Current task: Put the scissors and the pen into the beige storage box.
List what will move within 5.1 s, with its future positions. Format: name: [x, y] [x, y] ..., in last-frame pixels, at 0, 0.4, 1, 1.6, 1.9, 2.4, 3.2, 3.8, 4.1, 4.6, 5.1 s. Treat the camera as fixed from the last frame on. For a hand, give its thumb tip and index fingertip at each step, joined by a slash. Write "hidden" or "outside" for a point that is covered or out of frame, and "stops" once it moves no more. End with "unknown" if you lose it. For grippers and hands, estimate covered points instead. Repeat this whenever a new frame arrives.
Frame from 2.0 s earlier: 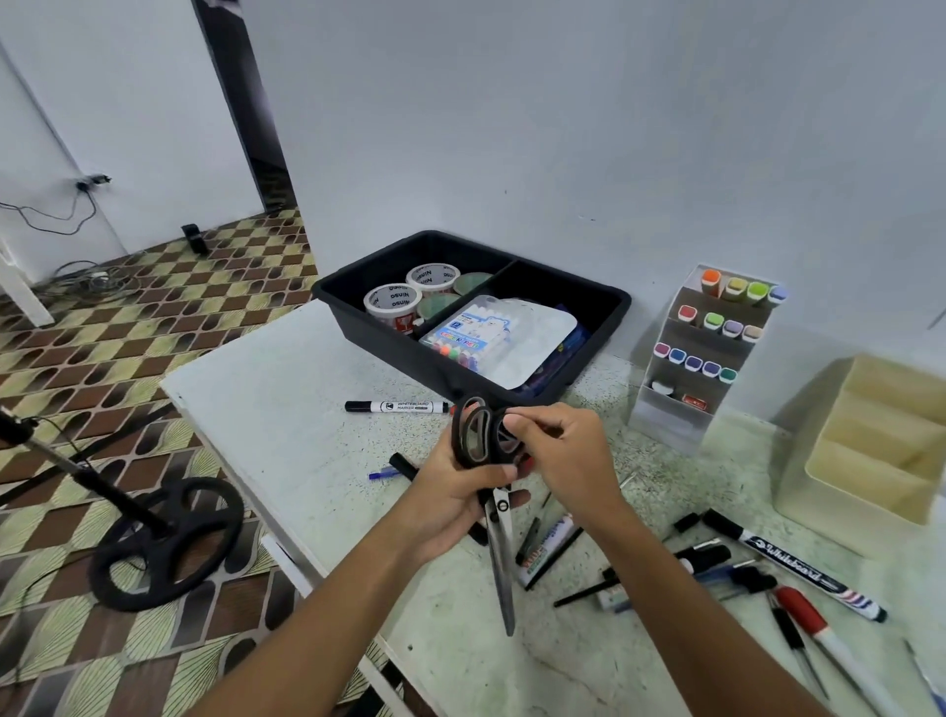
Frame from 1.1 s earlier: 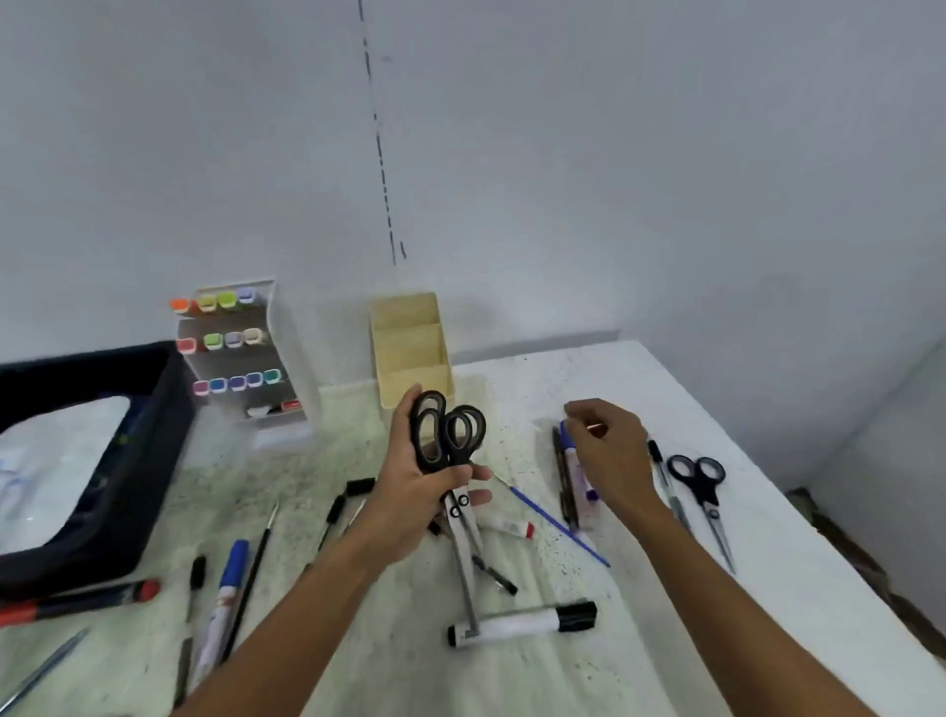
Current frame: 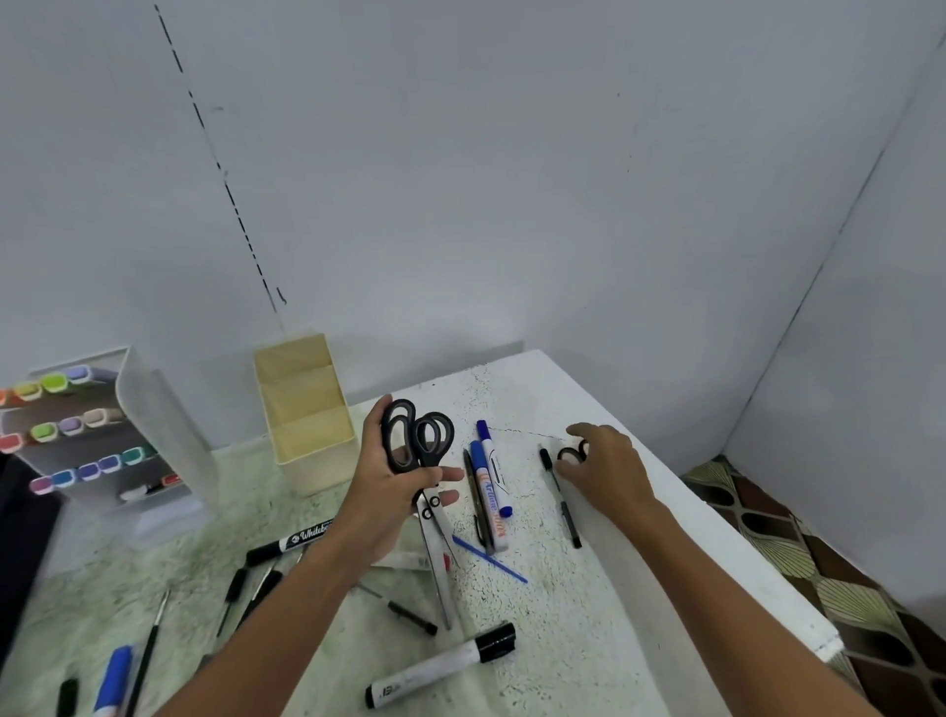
bunch of black-handled scissors: [424, 488] [371, 434] [225, 261] [276, 314] [285, 325] [300, 335] stops
small black-handled scissors: [575, 455] [486, 400] [304, 271] [315, 306] [316, 323] [318, 339] [322, 344] stops
left hand: [442, 480]/[407, 396] [379, 417]/[335, 338] [245, 264]/[156, 196] [286, 323]/[254, 273] [293, 331]/[273, 291] [285, 307]/[300, 301] [301, 304]/[300, 305] [301, 302]/[300, 305] [298, 298]/[293, 304] [289, 368]/[279, 352] [356, 566]/[363, 541]
right hand: [561, 460]/[567, 430] [461, 395]/[460, 356] [308, 276]/[303, 239] [318, 332]/[313, 292] [321, 357]/[317, 308] [322, 369]/[323, 315] [326, 366]/[325, 308] [325, 367]/[323, 307] [324, 361]/[328, 306] [351, 366]/[344, 335] [405, 490]/[403, 485]

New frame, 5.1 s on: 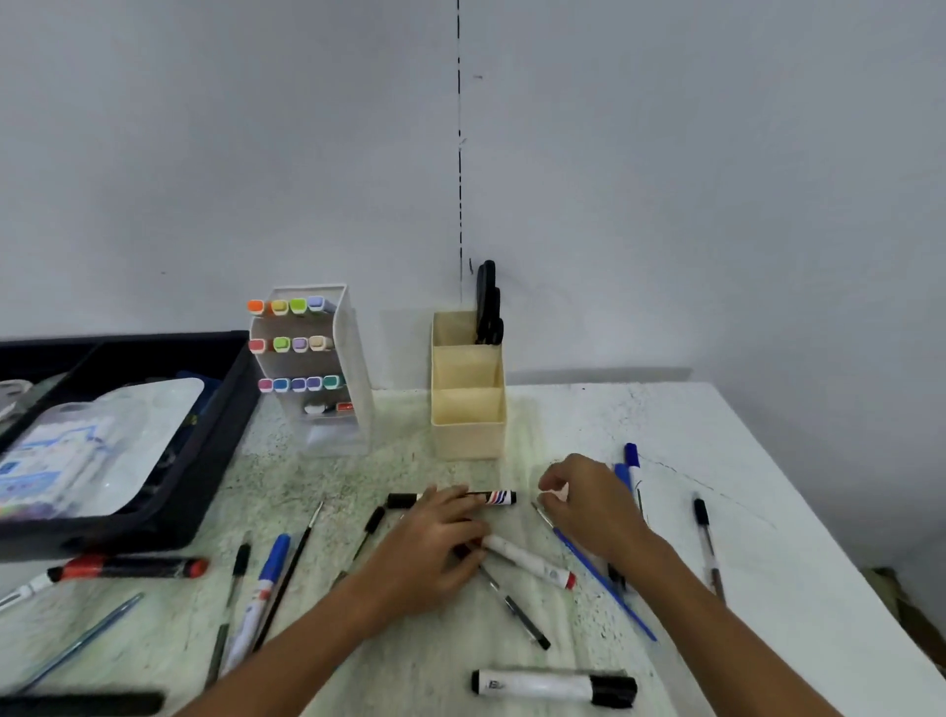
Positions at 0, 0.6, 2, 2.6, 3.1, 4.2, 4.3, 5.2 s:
thin blue paintbrush: [594, 571] [545, 506] [432, 529] [506, 502] [499, 495] [438, 512] [430, 513] [394, 507]
thin black paintbrush: hidden hidden hidden [464, 542] [460, 534] [403, 570] [396, 574] [347, 562]
thin blue paintbrush: hidden hidden hidden [391, 592] [405, 557] [390, 554] [383, 556] [357, 522]
thin black paintbrush: [290, 572] [290, 572] [290, 572] [290, 572] [290, 572] [290, 572] [290, 572] [332, 574]
left hand: [483, 549]/[491, 526] [425, 537]/[432, 513] [398, 520]/[403, 522] [405, 564]/[401, 561] [405, 566]/[402, 565] [290, 558]/[293, 550] [289, 570]/[290, 565] [346, 523]/[350, 531]
right hand: [542, 491]/[539, 484] [553, 499]/[558, 501] [411, 485]/[390, 496] [493, 457]/[471, 463] [482, 453]/[461, 460] [410, 472]/[392, 487] [403, 473]/[385, 488] [370, 464]/[354, 473]

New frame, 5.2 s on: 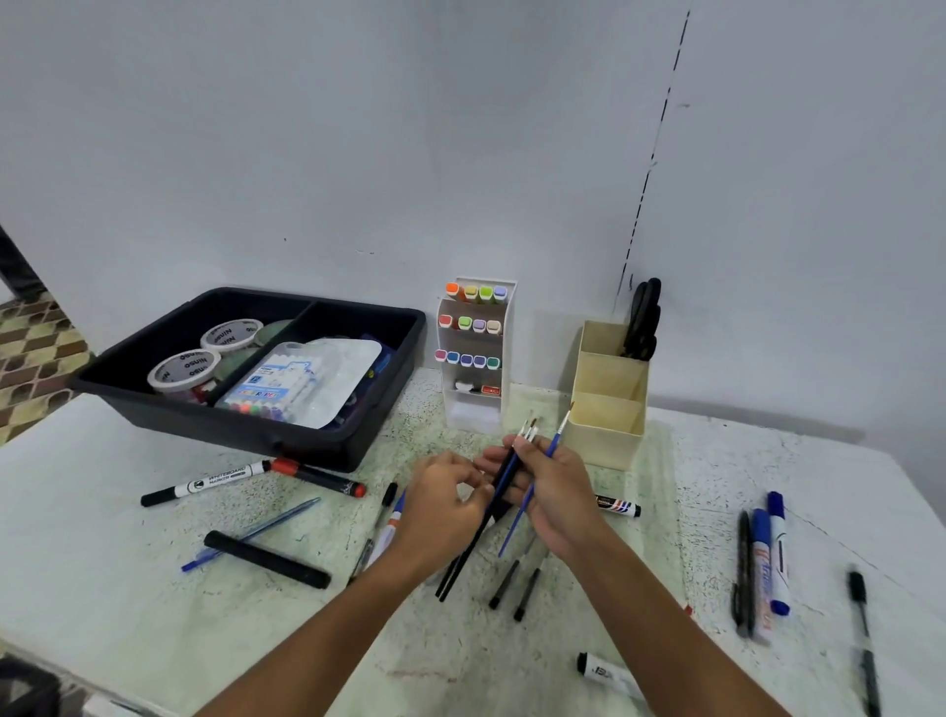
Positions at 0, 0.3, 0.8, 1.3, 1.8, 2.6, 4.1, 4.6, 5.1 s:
thin blue paintbrush: [535, 480] [558, 453] [557, 428] [575, 414] [598, 374] [594, 318] [590, 333] stops
thin black paintbrush: [485, 517] [503, 478] [528, 456] [554, 427] [588, 373] [587, 315] [586, 330] stops
thin blue paintbrush: [500, 485] [514, 468] [538, 447] [563, 422] [592, 375] [591, 320] [587, 337] stops
thin black paintbrush: [477, 520] [496, 484] [524, 460] [550, 429] [584, 374] [586, 311] [584, 325] stops
black whiteboard marker with striped label: [610, 504] [610, 504] [610, 504] [610, 504] [610, 504] [610, 504] [610, 504] [566, 489] [526, 481]
left hand: [487, 485]/[490, 492] [459, 449]/[477, 474] [473, 448]/[526, 462] [551, 482]/[554, 474] [571, 438]/[573, 432] [574, 451]/[576, 404] [527, 499]/[529, 459] [494, 513]/[492, 478] [512, 461]/[498, 432]
right hand: [517, 439]/[502, 443] [552, 407]/[540, 408] [532, 405]/[516, 412] [564, 378]/[539, 387] [574, 381]/[581, 388] [578, 332]/[587, 345] [578, 431]/[570, 417] [594, 496]/[584, 476] [584, 485]/[571, 472]

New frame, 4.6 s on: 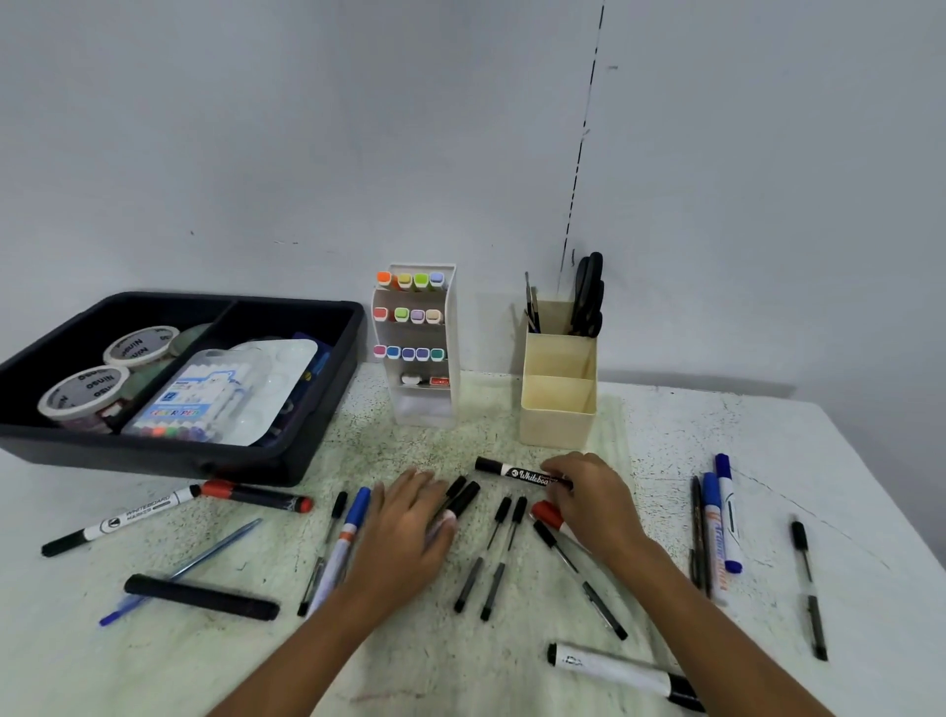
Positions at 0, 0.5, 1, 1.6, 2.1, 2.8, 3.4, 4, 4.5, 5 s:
black whiteboard marker with striped label: [525, 475] [484, 473] [499, 462] [541, 324] [532, 353] stops
white marker with red cap: [559, 523] [559, 523] [602, 520] [577, 311] [550, 345] [545, 354] stops
pale marker with black cap: [451, 514] [451, 514] [451, 514] [451, 514] [451, 514] [451, 514] [497, 507] [563, 466] [590, 333] [588, 329]
thick white marker with black cap: [627, 674] [627, 674] [627, 674] [627, 674] [627, 674] [627, 674] [643, 677] [637, 518] [617, 332] [602, 339]
left hand: [452, 511]/[448, 475] [466, 455]/[449, 427] [488, 437]/[464, 396] [542, 324]/[548, 306] [527, 361]/[531, 347] [475, 500]/[475, 481] [469, 505]/[478, 485] [523, 429]/[543, 395] [566, 333]/[571, 314] [574, 324]/[583, 307]
right hand: [553, 479]/[541, 461] [541, 471]/[527, 460] [558, 495]/[549, 481] [569, 316]/[575, 297] [541, 354]/[545, 348] [528, 517]/[521, 497] outside/[681, 682] [617, 494]/[615, 475] [603, 335]/[604, 319] [593, 336]/[595, 324]

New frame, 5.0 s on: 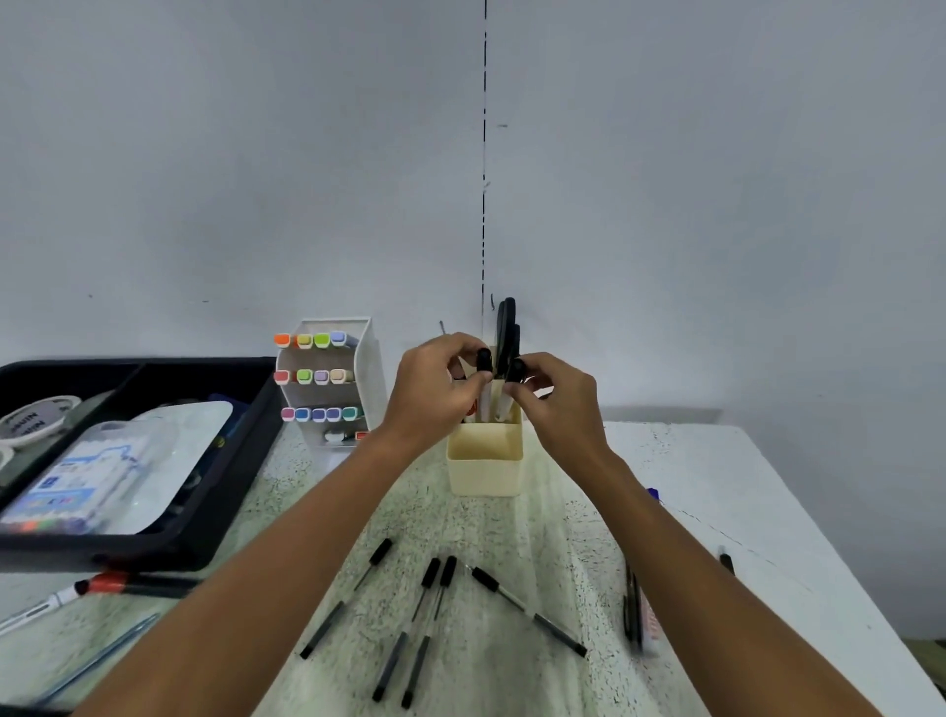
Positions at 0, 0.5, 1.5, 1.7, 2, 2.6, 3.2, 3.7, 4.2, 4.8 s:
pale marker with black cap: [485, 384] [480, 398] stops
thick white marker with black cap: [510, 389] [496, 398] [496, 409] stops
blue-capped marker with orange lettering: [639, 559] [639, 559] [639, 559] [653, 584] [658, 577] [489, 329] [452, 357] [456, 366] [454, 386] [460, 389]
white marker with dark blue cap and end: [653, 495] [653, 495] [653, 495] [681, 556] [692, 557] [566, 390] [525, 385] [520, 393] [511, 404] [510, 405]
left hand: [486, 373]/[491, 357] [479, 391]/[479, 374] [655, 595]/[639, 495] [651, 595]/[638, 509] [653, 550]/[636, 502] [484, 320]/[481, 286] [452, 353]/[458, 330] [452, 369]/[459, 349] [442, 371]/[454, 366] [456, 368]/[461, 374]
right hand: [508, 384]/[508, 371] [495, 401]/[493, 392] [650, 539]/[652, 488] [656, 544]/[642, 487] [655, 538]/[651, 489] [556, 372]/[558, 352] [517, 383]/[521, 370] [512, 393]/[510, 378] [506, 408]/[502, 398] [506, 408]/[503, 399]

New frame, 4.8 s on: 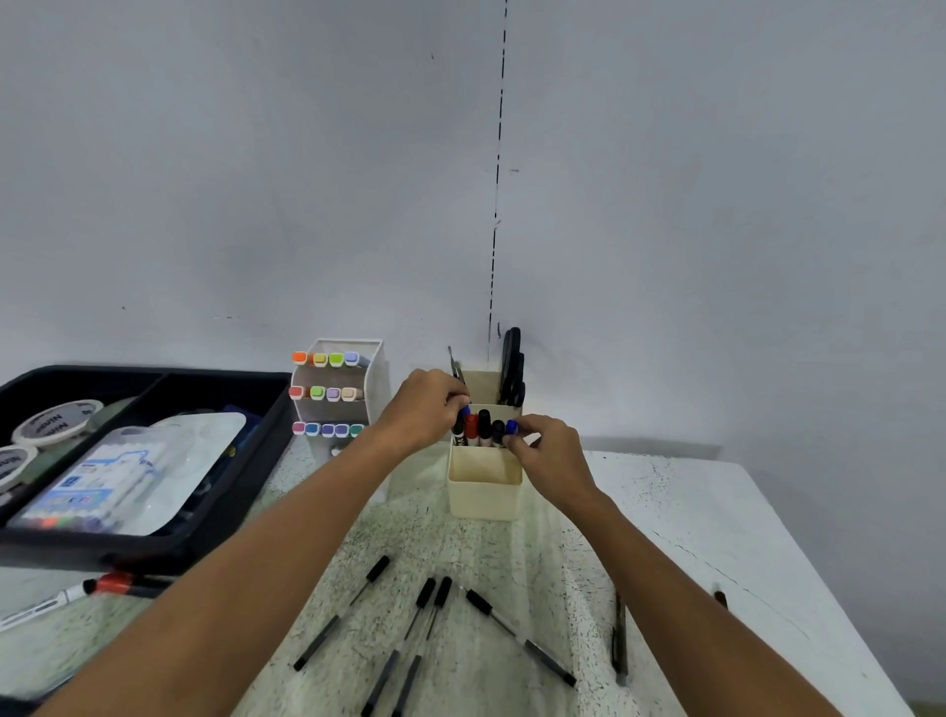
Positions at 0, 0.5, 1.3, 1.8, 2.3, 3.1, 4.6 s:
white marker with blue cap and orange label: [258, 620] [258, 620] [258, 620] [256, 649] [281, 603] [403, 593] [495, 393]
all-black marker: hidden hidden outside outside outside [302, 567] [476, 383]
left hand: [461, 392]/[466, 398] [456, 390]/[465, 394] [209, 631]/[225, 607] [143, 639]/[140, 615] outside/[142, 702] [290, 567]/[286, 506] [468, 385]/[481, 355]
right hand: [507, 433]/[505, 424] [519, 438]/[522, 410] [268, 621]/[291, 581] [217, 653]/[281, 591] [258, 601]/[270, 532] [333, 616]/[343, 573] [498, 404]/[492, 387]

